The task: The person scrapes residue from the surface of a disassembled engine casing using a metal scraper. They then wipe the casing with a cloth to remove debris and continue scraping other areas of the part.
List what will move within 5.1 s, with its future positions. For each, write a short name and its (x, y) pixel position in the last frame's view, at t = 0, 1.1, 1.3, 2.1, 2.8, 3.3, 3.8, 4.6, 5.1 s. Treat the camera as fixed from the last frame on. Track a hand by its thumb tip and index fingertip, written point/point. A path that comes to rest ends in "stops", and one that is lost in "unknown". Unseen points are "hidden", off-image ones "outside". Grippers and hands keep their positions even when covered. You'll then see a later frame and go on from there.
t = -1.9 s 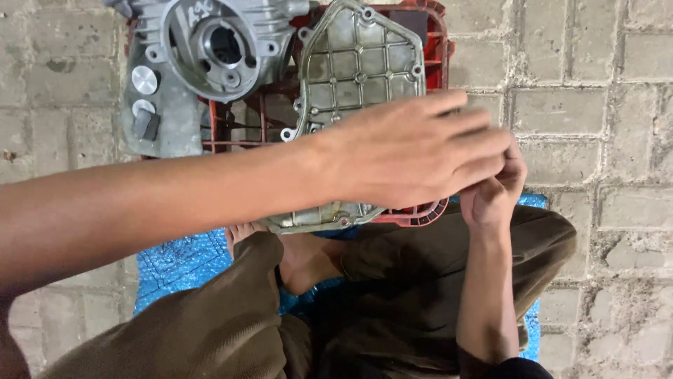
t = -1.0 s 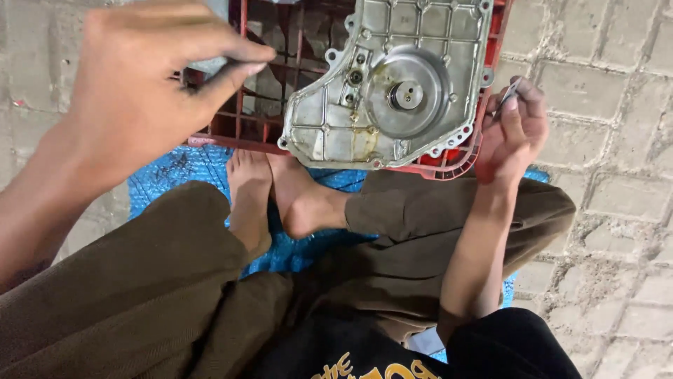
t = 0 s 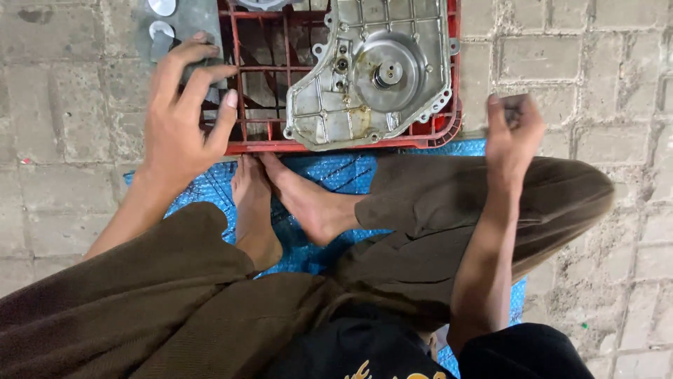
flat metal scraper blade: hidden hidden hidden hidden hidden (546, 132) (473, 148) (373, 172) (369, 181)
dirty beige cloth: hidden (555, 225) (555, 225) (342, 100) (235, 41) (119, 33) (218, 69) (253, 86) (260, 95)
left hand: (233, 93)/(231, 73) (247, 91)/(239, 55) (238, 90)/(228, 48) (327, 172)/(349, 132) (223, 95)/(236, 77) (142, 24)/(146, 72) (198, 78)/(221, 88) (241, 92)/(288, 112) (227, 111)/(260, 109)
right hand: (492, 98)/(496, 111) (416, 161)/(419, 159) (528, 197)/(539, 205) (339, 215)/(350, 197) (313, 154)/(315, 135) (499, 134)/(505, 127) (464, 97)/(478, 40) (389, 155)/(384, 140) (378, 183)/(368, 167)

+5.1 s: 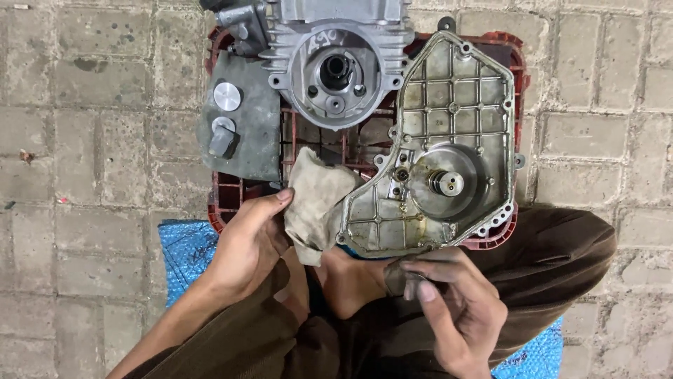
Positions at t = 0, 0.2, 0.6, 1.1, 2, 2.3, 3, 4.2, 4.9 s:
flat metal scraper blade: (412, 284) (431, 286) (416, 243) (384, 210) (359, 202) (362, 208) (391, 199) (375, 203) (369, 206)
dirty beige cloth: (318, 202) (311, 198) (310, 201) (306, 201) (301, 199) (307, 198) (310, 202) (307, 197) (306, 194)
left hand: (276, 198)/(303, 190) (286, 196)/(313, 195) (283, 187)/(316, 194) (258, 177)/(303, 170) (266, 181)/(317, 168) (270, 188)/(317, 171) (270, 188)/(317, 169) (266, 185)/(310, 168) (265, 182)/(309, 167)
right hand: (422, 288)/(412, 269) (452, 295)/(424, 272) (407, 247)/(408, 222) (374, 207)/(376, 180) (360, 221)/(360, 182) (366, 220)/(370, 184) (382, 207)/(412, 158) (369, 203)/(365, 182) (365, 202)/(361, 183)

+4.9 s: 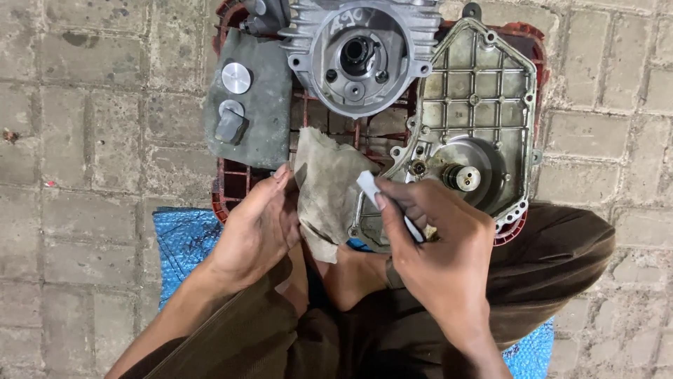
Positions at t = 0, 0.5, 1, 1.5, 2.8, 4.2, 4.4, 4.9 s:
flat metal scraper blade: (389, 205) (399, 203) (401, 201) (387, 192) (408, 211) (586, 194) (585, 199) (480, 250)
dirty beige cloth: (328, 192) (328, 192) (326, 194) (326, 192) (321, 196) (314, 198) (312, 193) (316, 185)
left hand: (281, 177)/(324, 163) (283, 176)/(329, 162) (282, 181)/(324, 164) (281, 180)/(324, 163) (278, 207)/(299, 192) (329, 225)/(332, 220) (321, 213)/(328, 196) (311, 188)/(292, 135)
right hand: (385, 202)/(382, 182) (391, 202)/(390, 178) (395, 202)/(398, 179) (386, 202)/(389, 192) (403, 201)/(404, 189) (586, 207)/(597, 195) (585, 208)/(592, 206) (498, 262)/(495, 235)

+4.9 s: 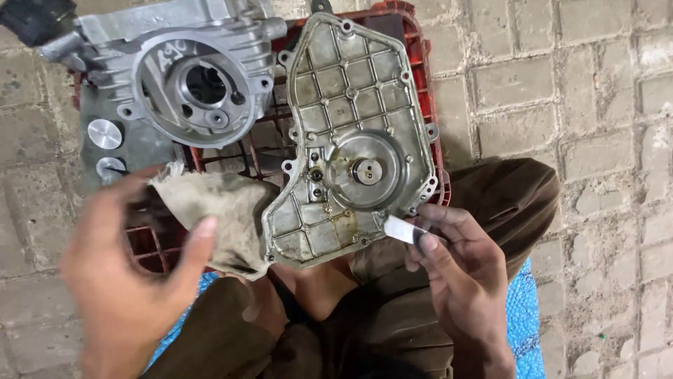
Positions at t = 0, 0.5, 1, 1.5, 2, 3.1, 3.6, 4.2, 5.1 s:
flat metal scraper blade: (410, 233) (369, 252) (301, 278) (296, 272) (301, 274) (305, 271) (294, 271) (311, 268) (312, 270)
dirty beige cloth: (221, 216) (224, 198) stops
left hand: (207, 223)/(165, 177) (255, 283)/(246, 286) (278, 313)/(296, 274) (289, 284)/(291, 280) (286, 282)/(295, 272) (291, 277)/(296, 275) (283, 275)/(294, 267) (296, 272)/(286, 284) (302, 274)/(299, 271)
right hand: (428, 240)/(422, 213) (371, 266)/(372, 260) (312, 296)/(308, 286) (310, 291)/(299, 300) (311, 290)/(299, 298) (316, 290)/(301, 300) (303, 288)/(290, 302) (322, 287)/(309, 299) (325, 287)/(313, 303)

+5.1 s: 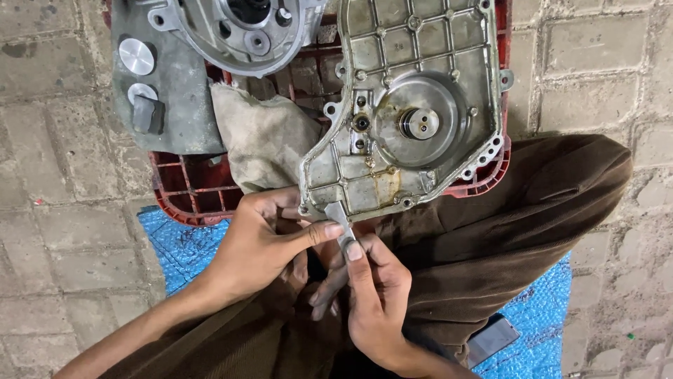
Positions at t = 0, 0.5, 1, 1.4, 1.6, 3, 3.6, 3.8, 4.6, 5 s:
flat metal scraper blade: (344, 232) (333, 235) (345, 233) (355, 232) (360, 231) (351, 233) (366, 229) (370, 228) (358, 227) (364, 225)
left hand: (334, 234)/(330, 231) (320, 239)/(328, 215) (328, 234)/(324, 225) (338, 232)/(333, 220) (341, 231)/(335, 217) (340, 227)/(341, 214) (349, 227)/(345, 230) (352, 222)/(344, 217) (342, 232)/(341, 224) (349, 228)/(345, 224)
right hand: (357, 251)/(342, 266) (347, 251)/(333, 267) (361, 252)/(342, 266) (371, 250)/(352, 264) (376, 249)/(357, 263) (355, 242)/(348, 262) (373, 239)/(364, 263) (377, 237)/(367, 258) (369, 239)/(359, 264) (376, 237)/(365, 261)

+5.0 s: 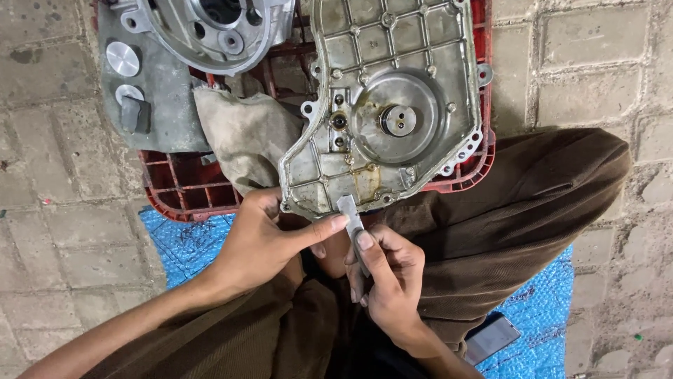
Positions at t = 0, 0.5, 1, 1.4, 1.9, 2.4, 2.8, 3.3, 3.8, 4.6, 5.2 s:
flat metal scraper blade: (354, 226) (362, 228) (377, 222) (355, 224) (363, 223) (366, 221) (382, 220) (383, 215) (367, 218) (374, 218) (388, 217)
left hand: (338, 230)/(335, 225) (341, 221)/(335, 217) (346, 214)/(340, 213) (341, 229)/(337, 215) (352, 228)/(335, 216) (355, 226)/(345, 212) (351, 228)/(340, 212) (342, 228)/(336, 220) (342, 258)/(360, 236) (369, 234)/(395, 212) (372, 224)/(388, 221)
right hand: (365, 239)/(356, 262) (374, 237)/(362, 262) (387, 233)/(374, 254) (367, 236)/(361, 259) (379, 234)/(365, 259) (381, 233)/(369, 259) (396, 230)/(381, 245) (395, 227)/(380, 248) (378, 231)/(374, 255) (388, 233)/(366, 246) (402, 226)/(379, 240)

